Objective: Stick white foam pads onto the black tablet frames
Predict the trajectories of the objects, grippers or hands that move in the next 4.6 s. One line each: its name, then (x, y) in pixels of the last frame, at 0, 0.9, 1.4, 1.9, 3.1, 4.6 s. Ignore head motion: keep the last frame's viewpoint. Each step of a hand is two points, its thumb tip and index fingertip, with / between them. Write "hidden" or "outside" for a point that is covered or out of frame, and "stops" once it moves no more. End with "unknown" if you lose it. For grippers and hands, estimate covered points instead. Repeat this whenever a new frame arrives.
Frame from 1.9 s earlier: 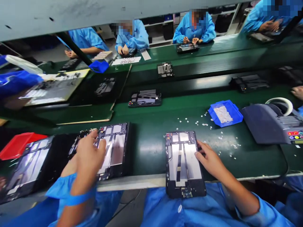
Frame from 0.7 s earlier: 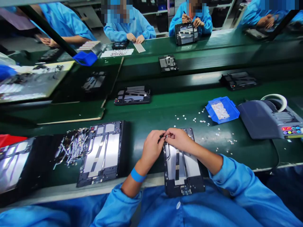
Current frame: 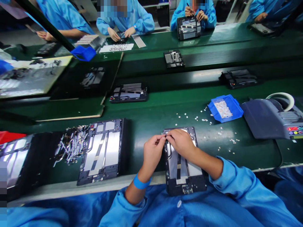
black tablet frame: (184, 161) (181, 162) (175, 156) (175, 157) (180, 158) (184, 167)
black tablet frame: (129, 93) (129, 93) hidden hidden (167, 112) (167, 112)
right hand: (167, 137)/(167, 139) (201, 103)/(198, 101) unknown

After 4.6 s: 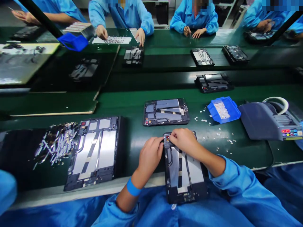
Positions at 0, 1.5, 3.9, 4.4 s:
left hand: (162, 144)/(165, 139) (170, 135)/(166, 134) (175, 145)/(170, 142) (166, 140)/(165, 142)
right hand: (172, 135)/(172, 139) (200, 148)/(192, 144) (238, 140)/(235, 142) (188, 141)/(183, 141)

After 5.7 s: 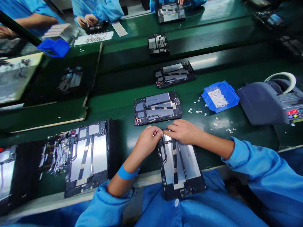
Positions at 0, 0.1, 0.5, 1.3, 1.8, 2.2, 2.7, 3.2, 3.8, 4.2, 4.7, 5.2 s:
black tablet frame: (180, 164) (180, 164) (181, 164) (181, 163) (181, 161) (164, 152) (128, 161) (104, 166) (66, 173) stops
black tablet frame: (158, 108) (158, 108) (158, 108) (158, 108) (158, 108) (158, 108) (158, 108) (154, 110) (166, 154) (168, 161) (171, 161) (170, 163)
black tablet frame: (174, 74) (174, 74) (174, 74) (174, 74) (174, 74) (174, 74) (174, 74) (174, 74) (174, 74) (174, 74) (137, 79) (129, 84)
left hand: (161, 132)/(161, 136) (161, 132)/(161, 136) (160, 132)/(161, 136) (161, 134)/(159, 130) (162, 154)/(159, 141) (144, 160)/(139, 145) (86, 172)/(82, 156) unknown
right hand: (170, 134)/(166, 133) (170, 134)/(166, 133) (170, 134)/(166, 133) (171, 135)/(164, 132) (190, 137)/(188, 132) (175, 152)/(170, 135) (170, 140)/(167, 128) (165, 99)/(169, 97) (187, 169)/(183, 148) (186, 171)/(181, 149) (159, 80)/(162, 80) (142, 81)/(146, 82)

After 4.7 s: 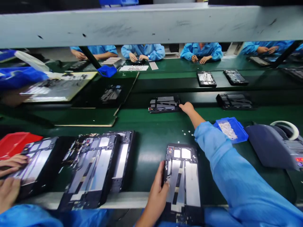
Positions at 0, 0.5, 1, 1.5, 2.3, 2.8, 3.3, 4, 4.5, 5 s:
black tablet frame: (165, 104) (163, 108) (184, 184) (185, 184) (192, 186) (192, 188) (188, 187) stops
left hand: (168, 179)/(162, 162) (154, 161)/(151, 152) (171, 167)/(171, 154) (170, 175)/(163, 156) (168, 149)/(172, 149) (166, 155)/(169, 151) (170, 155)/(171, 154) (168, 155)/(167, 156) stops
right hand: (179, 106)/(182, 106) (169, 106)/(172, 108) (221, 203)/(206, 170) (198, 189)/(201, 165) (202, 172)/(200, 155) (171, 151)/(169, 152) (173, 152)/(172, 153) (216, 137)/(215, 138) (172, 156)/(173, 159) (189, 147)/(187, 150)

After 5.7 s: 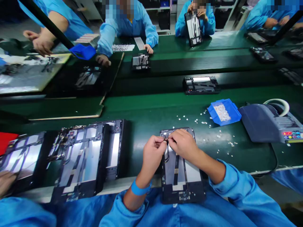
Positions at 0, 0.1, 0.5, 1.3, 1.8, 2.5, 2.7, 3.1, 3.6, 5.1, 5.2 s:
black tablet frame: (182, 166) (182, 166) (182, 166) (181, 167) (181, 167) (180, 164) (183, 165) (180, 160) (178, 158) (182, 167) (182, 167)
left hand: (165, 142)/(163, 143) (165, 142)/(164, 143) (165, 143)/(165, 144) (156, 140)/(160, 137) (158, 140)/(164, 134) (156, 134)/(160, 129) (165, 132)/(164, 132) (170, 129)/(164, 131) (162, 130)/(159, 130) (164, 132)/(165, 135) (165, 132)/(166, 134)
right hand: (170, 138)/(169, 141) (171, 138)/(171, 142) (173, 139)/(172, 143) (168, 131)/(170, 136) (166, 132)/(170, 135) (172, 140)/(164, 139) (185, 138)/(177, 136) (282, 128)/(275, 124) (288, 138)/(284, 144) (174, 135)/(170, 132) (175, 135)/(170, 132)

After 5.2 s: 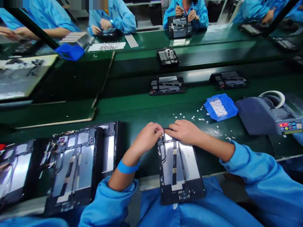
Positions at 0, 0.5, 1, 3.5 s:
black tablet frame: (180, 166) (181, 166) (180, 166) (82, 164)
left hand: (161, 131)/(162, 134) (162, 130)/(163, 134) (161, 134)/(159, 128) (72, 162)/(69, 161)
right hand: (171, 134)/(166, 131) (172, 133)/(167, 132) (172, 133)/(168, 132) (88, 188)/(108, 156)

